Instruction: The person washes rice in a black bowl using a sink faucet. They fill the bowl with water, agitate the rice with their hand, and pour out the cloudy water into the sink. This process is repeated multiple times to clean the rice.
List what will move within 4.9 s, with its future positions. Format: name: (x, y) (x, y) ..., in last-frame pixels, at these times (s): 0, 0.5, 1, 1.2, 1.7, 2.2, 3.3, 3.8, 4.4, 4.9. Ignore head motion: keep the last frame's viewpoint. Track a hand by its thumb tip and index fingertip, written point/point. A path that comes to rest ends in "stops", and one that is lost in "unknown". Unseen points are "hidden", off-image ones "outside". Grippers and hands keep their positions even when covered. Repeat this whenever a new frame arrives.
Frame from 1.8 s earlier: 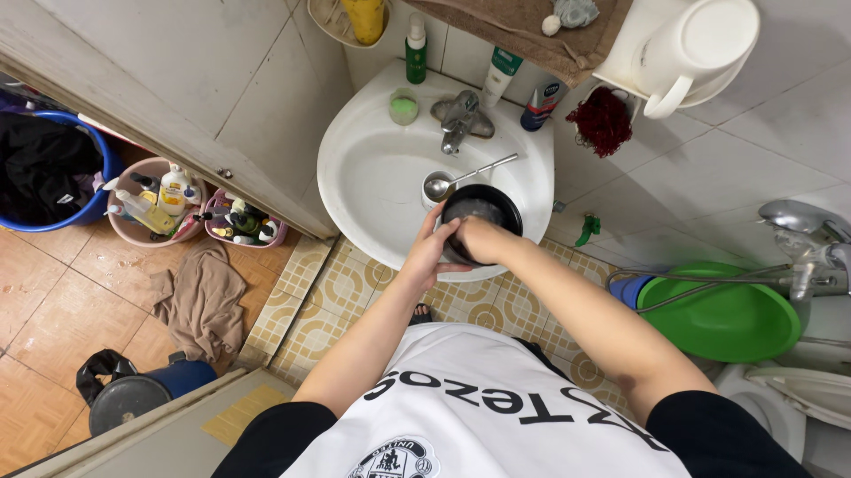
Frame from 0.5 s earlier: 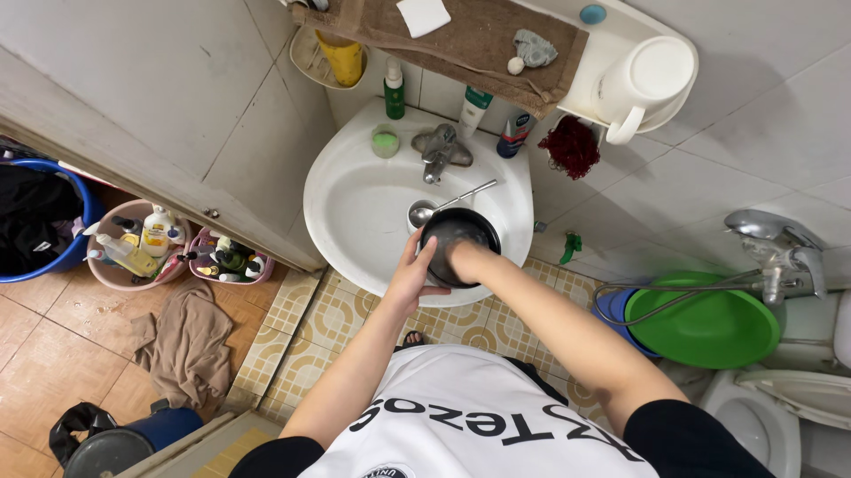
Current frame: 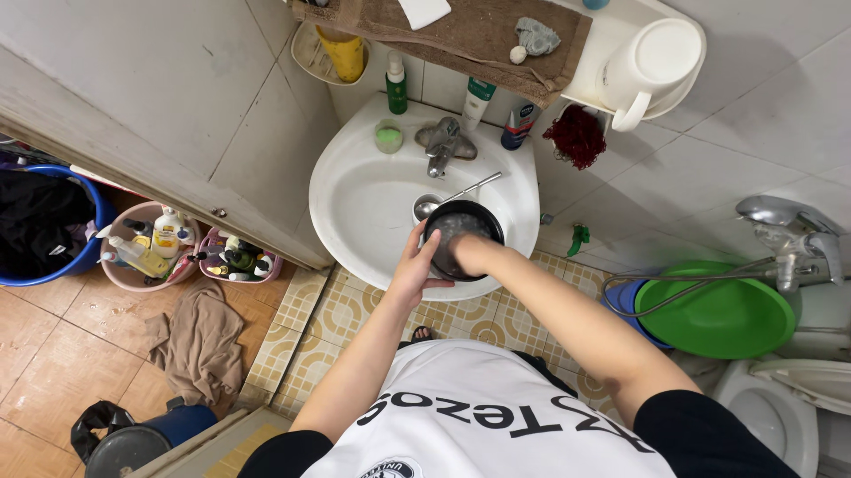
left hand: (437, 232)/(428, 219) (437, 227)/(430, 214) (438, 225)/(433, 211) (442, 226)/(436, 211) stops
right hand: (462, 261)/(457, 258) (458, 258)/(454, 260) (454, 253)/(451, 251) (476, 249)/(475, 246) (471, 257)/(470, 256) (459, 249)/(455, 248) (464, 238)/(461, 232) (477, 238)/(472, 234) (472, 234)/(468, 227) (485, 238)/(484, 240)

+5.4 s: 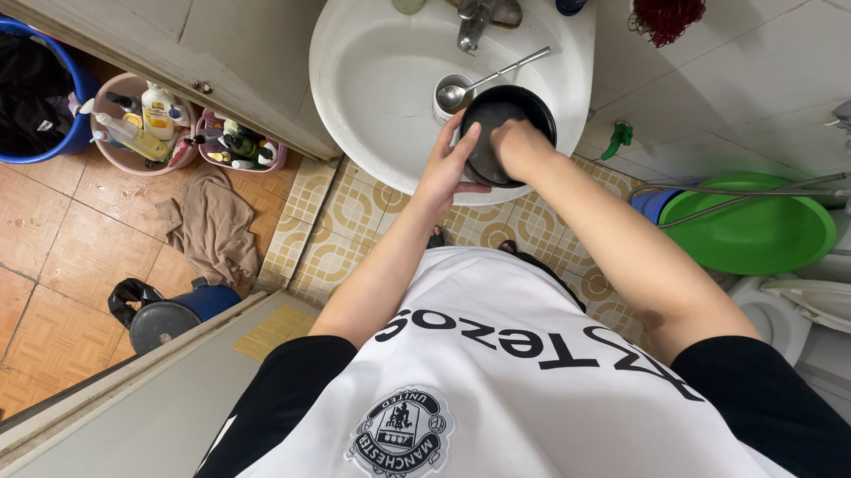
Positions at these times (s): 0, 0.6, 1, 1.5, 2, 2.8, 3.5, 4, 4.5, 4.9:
right hand: (505, 151)/(504, 152) (503, 152)/(500, 153) (492, 159)/(484, 159) (492, 148)/(486, 145) (504, 143)/(502, 138) (487, 158)/(480, 158) (487, 159)/(485, 161) (484, 148)/(479, 148) (488, 144)/(480, 139) (510, 140)/(507, 137)

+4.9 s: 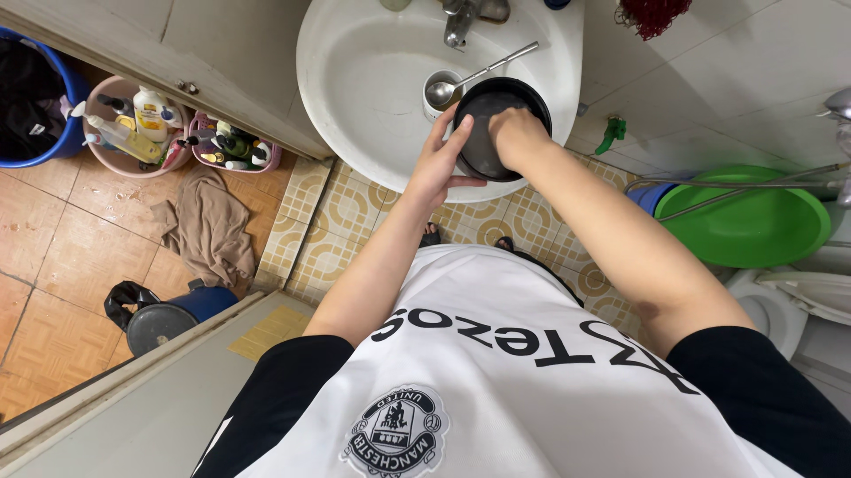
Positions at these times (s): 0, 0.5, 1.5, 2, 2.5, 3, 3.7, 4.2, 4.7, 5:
right hand: (505, 136)/(502, 133) (503, 146)/(501, 146) (484, 149)/(470, 145) (498, 140)/(486, 131) (512, 143)/(503, 134) (503, 144)/(501, 143) (503, 136)/(501, 131) (497, 142)/(481, 135) (525, 103)/(524, 83) (524, 121)/(525, 97)

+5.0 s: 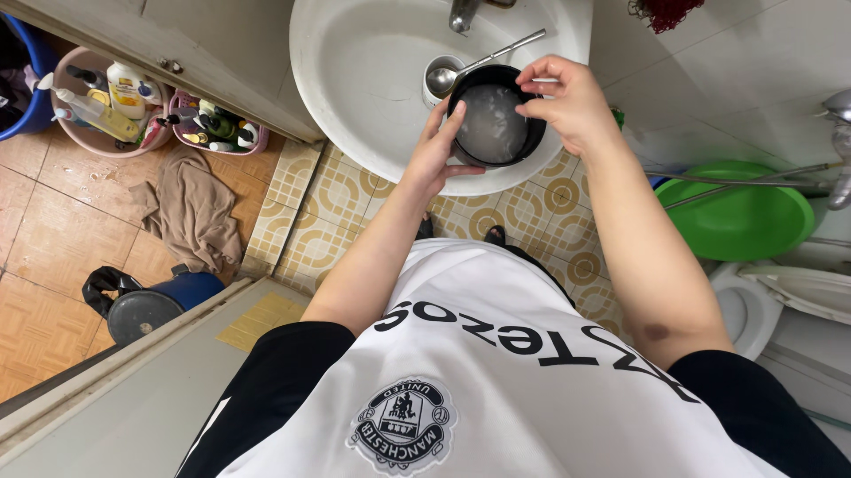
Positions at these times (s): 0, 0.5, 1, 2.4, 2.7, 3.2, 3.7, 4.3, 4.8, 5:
black bowl: (496, 116) (499, 109) (510, 104) (528, 85) (532, 82) (533, 75) (535, 68) (533, 67) stops
left hand: (460, 103)/(456, 95) (459, 98)/(460, 90) (461, 84)/(475, 97) (478, 113)/(479, 109) (482, 115)/(482, 110) (486, 114)/(488, 110) (491, 109)/(494, 105) stops
right hand: (522, 110)/(524, 85) (539, 112)/(531, 76) (550, 97)/(538, 72) (562, 74)/(556, 47) (562, 72)/(560, 42) (559, 63)/(558, 31) (559, 56)/(556, 22) (557, 56)/(553, 18) (550, 55)/(548, 15) (549, 54)/(547, 15)

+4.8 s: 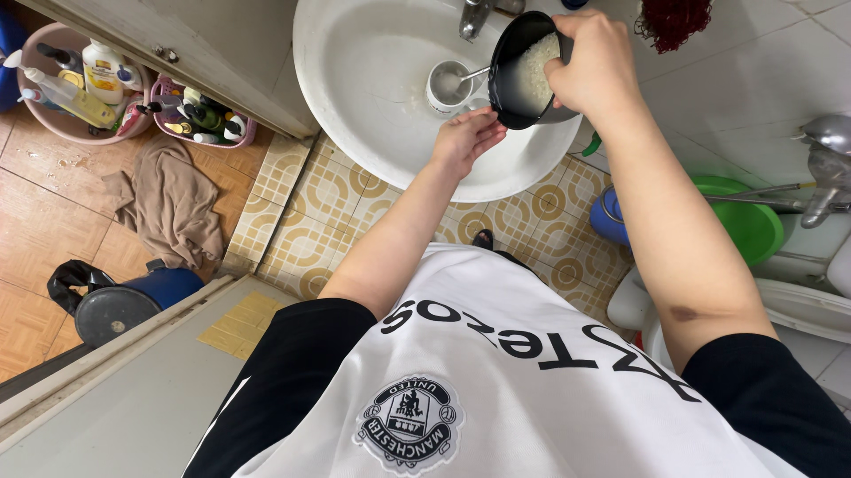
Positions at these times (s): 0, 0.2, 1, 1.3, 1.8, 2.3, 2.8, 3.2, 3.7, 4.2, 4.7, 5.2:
right hand: (554, 61)/(554, 21) (553, 60)/(553, 20) (551, 61)/(548, 20) (550, 60)/(545, 20) (549, 59)/(542, 21) (550, 61)/(540, 24) (549, 61)/(537, 29) (548, 62)/(539, 24) stops

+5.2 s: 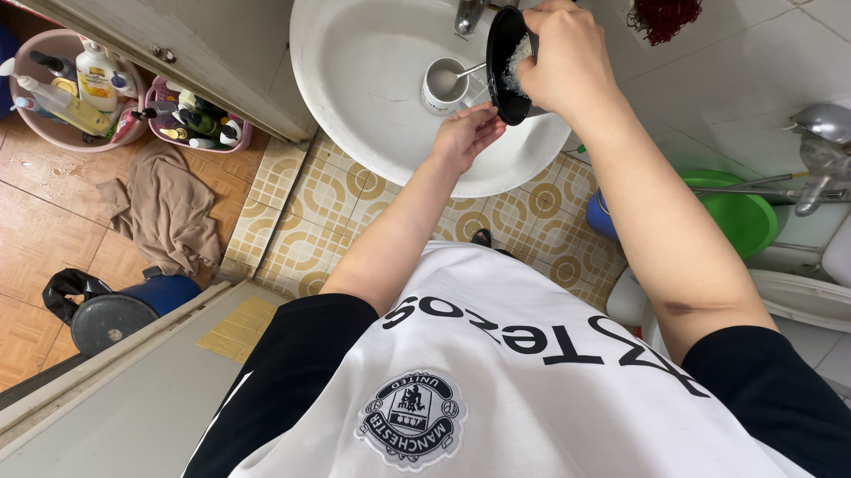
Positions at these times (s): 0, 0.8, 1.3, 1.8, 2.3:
black bowl: (517, 65) (515, 64) (522, 60) (520, 70) (449, 70)
left hand: (493, 105)/(499, 102) (493, 104)/(500, 100) (486, 97)/(489, 96) (474, 89)/(458, 66) (432, 100)/(399, 34)
right hand: (535, 57)/(525, 20) (532, 58)/(524, 17) (549, 53)/(539, 13) (563, 94)/(558, 54) (526, 95)/(523, 65)

